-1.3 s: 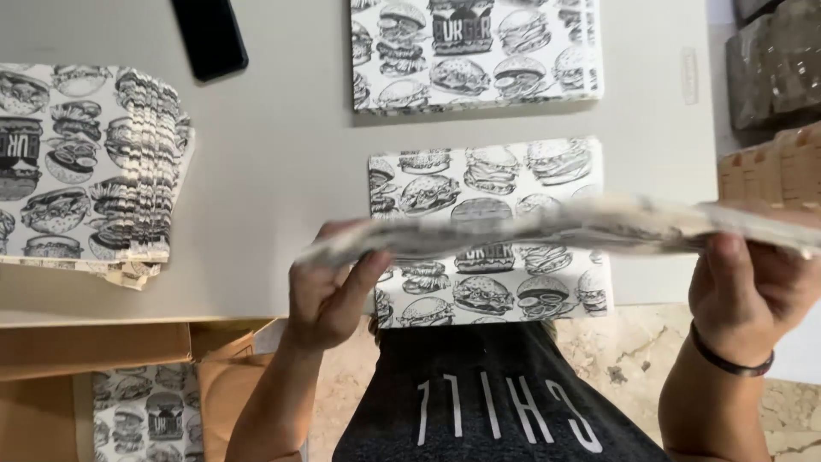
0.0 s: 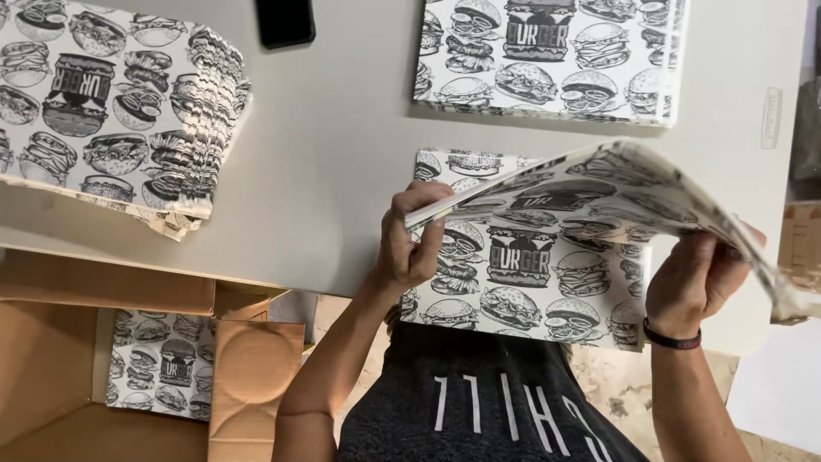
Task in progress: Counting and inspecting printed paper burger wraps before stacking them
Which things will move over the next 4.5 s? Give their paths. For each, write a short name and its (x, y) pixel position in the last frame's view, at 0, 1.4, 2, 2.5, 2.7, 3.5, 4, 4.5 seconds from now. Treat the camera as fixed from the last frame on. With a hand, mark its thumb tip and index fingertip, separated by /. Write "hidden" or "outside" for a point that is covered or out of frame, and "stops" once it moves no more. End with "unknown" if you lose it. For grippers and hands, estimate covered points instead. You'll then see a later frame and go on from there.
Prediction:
bundle of burger-print paper wraps: (603, 180) (580, 9) (563, 22) stops
left hand: (438, 216)/(438, 201) outside (458, 7)/outside (453, 12)/(451, 20) (453, 5)/outside (445, 106)/(433, 27) (446, 90)/outside (579, 193)/(576, 155)
right hand: (712, 236)/(724, 228) (725, 1)/(737, 7) (690, 14)/(698, 17) (678, 24)/(689, 27) (677, 23)/(691, 27) (686, 26)/(691, 21) (733, 3)/(737, 32) (635, 209)/(659, 167)

